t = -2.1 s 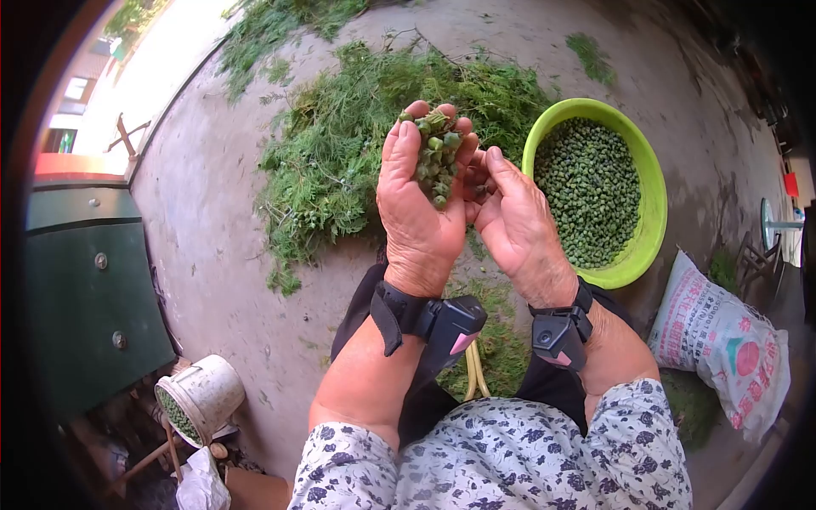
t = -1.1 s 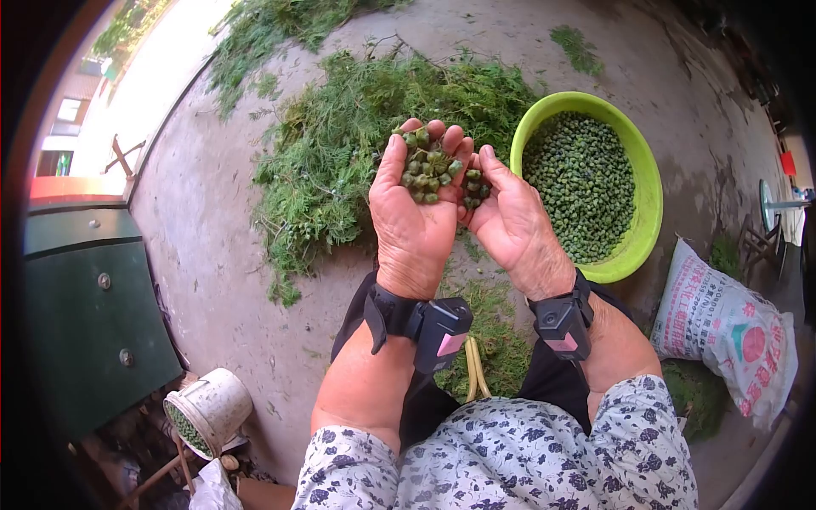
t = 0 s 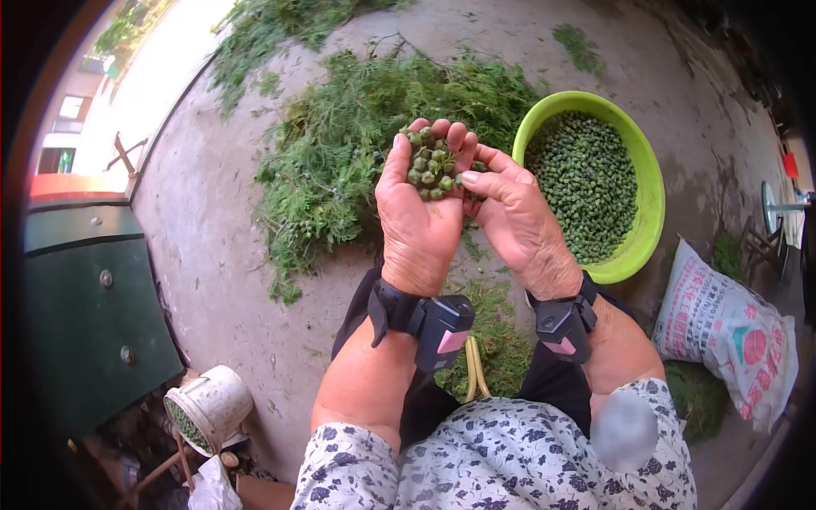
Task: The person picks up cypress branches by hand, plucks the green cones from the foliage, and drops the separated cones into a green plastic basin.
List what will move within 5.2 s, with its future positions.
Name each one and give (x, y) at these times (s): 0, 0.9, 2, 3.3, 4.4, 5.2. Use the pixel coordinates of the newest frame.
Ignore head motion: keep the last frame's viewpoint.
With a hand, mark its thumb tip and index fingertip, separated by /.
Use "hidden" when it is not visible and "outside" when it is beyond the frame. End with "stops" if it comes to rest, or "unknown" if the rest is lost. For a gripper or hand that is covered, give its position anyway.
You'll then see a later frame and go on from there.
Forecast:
handful of green cypress cones: (431, 163) (429, 157) (444, 160) (454, 169) stops
left hand: (397, 138)/(421, 125) (395, 134)/(417, 123) (412, 137)/(437, 122) (424, 142)/(455, 131) stops
right hand: (473, 160)/(458, 143) (484, 157)/(460, 150) (478, 171)/(486, 153) (493, 156)/(490, 147) (482, 174)/(480, 151) (498, 148)/(487, 141)

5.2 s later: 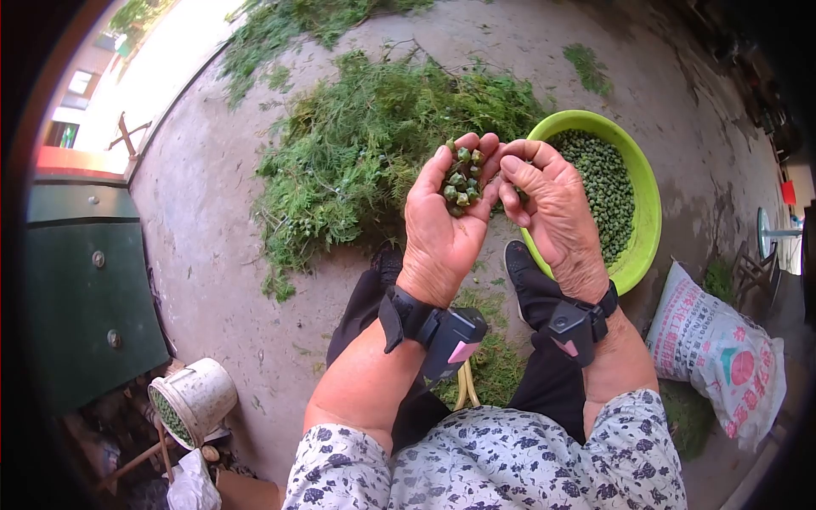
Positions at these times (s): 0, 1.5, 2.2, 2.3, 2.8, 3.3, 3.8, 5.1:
handful of green cypress cones: (463, 178) (475, 187) (470, 189) (469, 189) (466, 187) (481, 190) (484, 194) (451, 180)
left hand: (439, 150)/(469, 140) (450, 143)/(492, 149) (444, 145)/(489, 144) (441, 143)/(486, 142) (433, 145)/(481, 140) (446, 143)/(497, 141) (472, 154)/(500, 143) (423, 145)/(459, 128)
right hand: (514, 162)/(503, 154) (540, 147)/(527, 144) (546, 147)/(532, 138) (533, 155)/(521, 148) (597, 137)/(600, 128) (513, 164)/(505, 152) (517, 167)/(511, 152) (517, 162)/(507, 164)

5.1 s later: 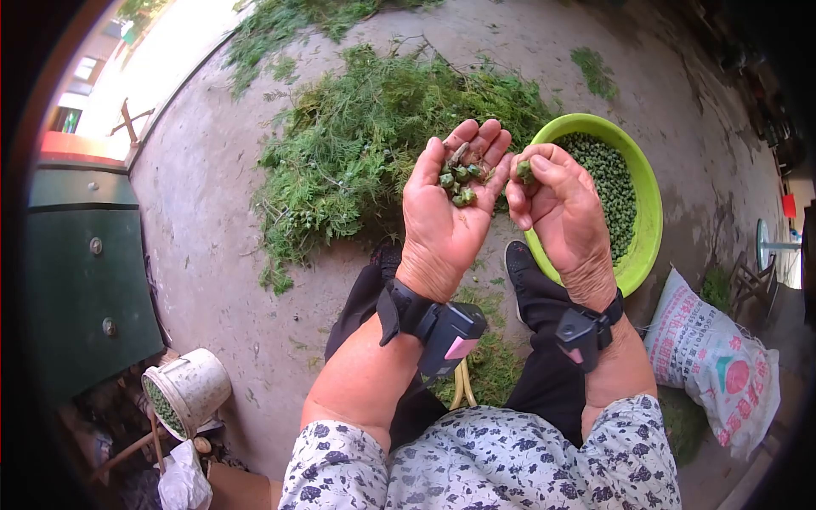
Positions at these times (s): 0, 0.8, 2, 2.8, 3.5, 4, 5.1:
handful of green cypress cones: (460, 177) (470, 190) (474, 186) (481, 190) (481, 196) (479, 196) (464, 202)
left hand: (433, 141)/(471, 125) (450, 144)/(476, 137) (432, 139)/(491, 127) (437, 139)/(501, 128) (438, 140)/(502, 132) (435, 137)/(495, 128) (411, 137)/(473, 124)
right hand: (529, 162)/(518, 163) (519, 166)/(505, 163) (525, 158)/(513, 152) (497, 189)/(495, 172) (497, 185)/(489, 170) (498, 180)/(497, 168) (469, 212)/(468, 195)

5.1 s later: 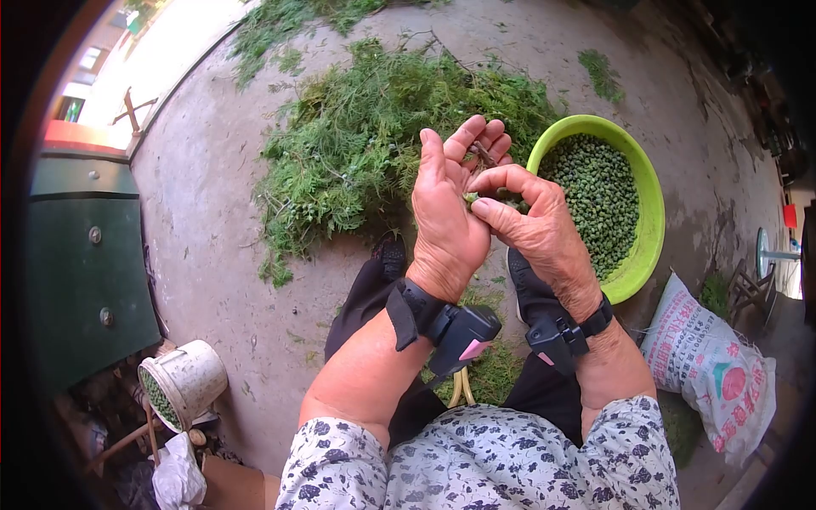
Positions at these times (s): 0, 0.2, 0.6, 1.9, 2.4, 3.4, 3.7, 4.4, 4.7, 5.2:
left hand: (422, 130)/(484, 121) (423, 128)/(484, 122) (445, 132)/(501, 136) (545, 213)/(566, 240) (405, 177)/(429, 173) (317, 191)/(332, 181) (295, 192)/(321, 179) (310, 189)/(343, 177) (312, 183)/(345, 174) (313, 187)/(351, 175)
right hand: (478, 208)/(477, 191) (476, 216)/(474, 197) (483, 200)/(474, 186) (655, 164)/(655, 159) (532, 157)/(528, 157) (466, 274)/(467, 266) (427, 279)/(428, 275) (506, 212)/(495, 207) (475, 237)/(477, 228) (474, 216)/(485, 207)

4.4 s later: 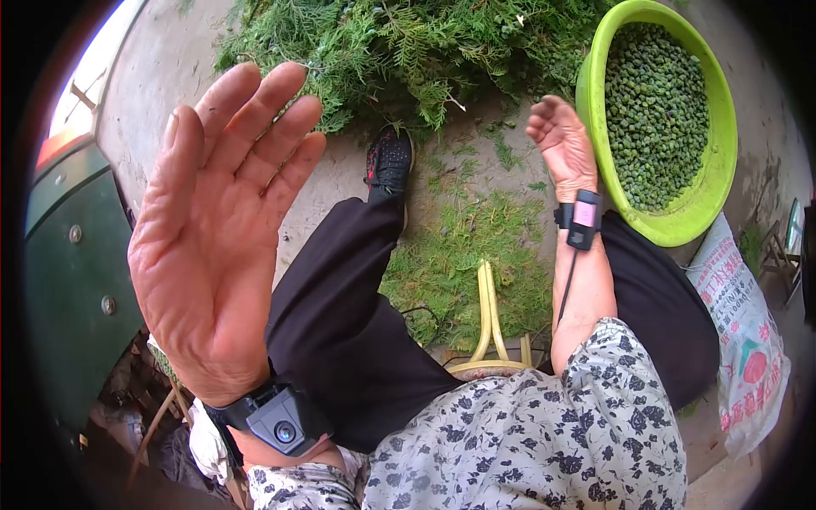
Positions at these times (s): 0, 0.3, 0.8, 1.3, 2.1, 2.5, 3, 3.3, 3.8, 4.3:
left hand: (166, 136)/(243, 74) (161, 125)/(246, 67) (152, 140)/(247, 66) (156, 138)/(256, 67) (147, 148)/(255, 60) (154, 157)/(261, 67) (137, 176)/(224, 88) (139, 176)/(234, 85) (139, 183)/(233, 90) (123, 213)/(192, 115)
right hand: (565, 106)/(545, 97) (509, 130)/(511, 118) (505, 102)/(520, 91) (498, 114)/(500, 102) (516, 104)/(507, 88) (500, 112)/(501, 110) (490, 123)/(488, 116) (502, 126)/(505, 113) (466, 123)/(473, 108) (456, 125)/(458, 110)

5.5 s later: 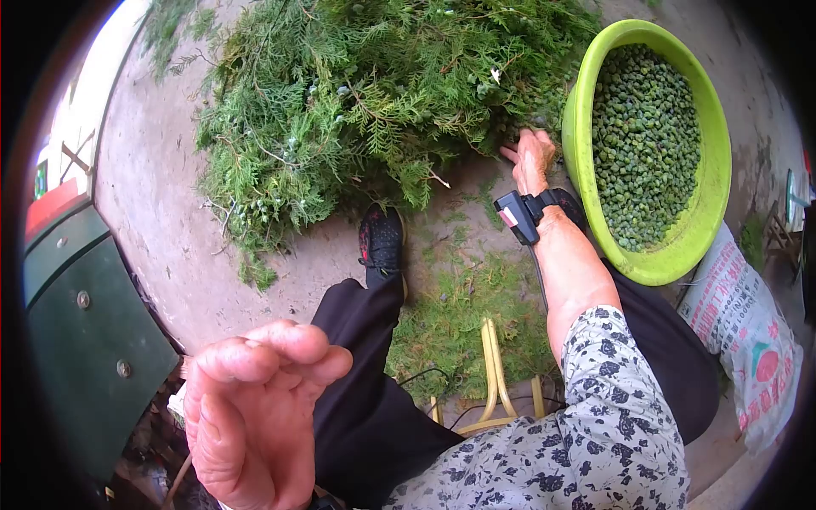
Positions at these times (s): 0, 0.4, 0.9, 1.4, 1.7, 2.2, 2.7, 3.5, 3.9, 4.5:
handful of green cypress cones: hidden (503, 118) (505, 117) (467, 260) (431, 457) outside (522, 420) (491, 420) (473, 406) (336, 354)
left hand: (192, 412)/(248, 345) (205, 424)/(282, 366) (199, 421)/(277, 338) (180, 290)/(278, 176) (208, 354)/(280, 233) (268, 377)/(404, 352) (310, 375)/(512, 287) (306, 372)/(409, 282) (251, 336)/(368, 299) (168, 290)/(113, 205)
right hand: (523, 128)/(523, 124) (506, 111)/(504, 103) (523, 96)/(509, 101) (567, 89)/(429, 159) outside unknown

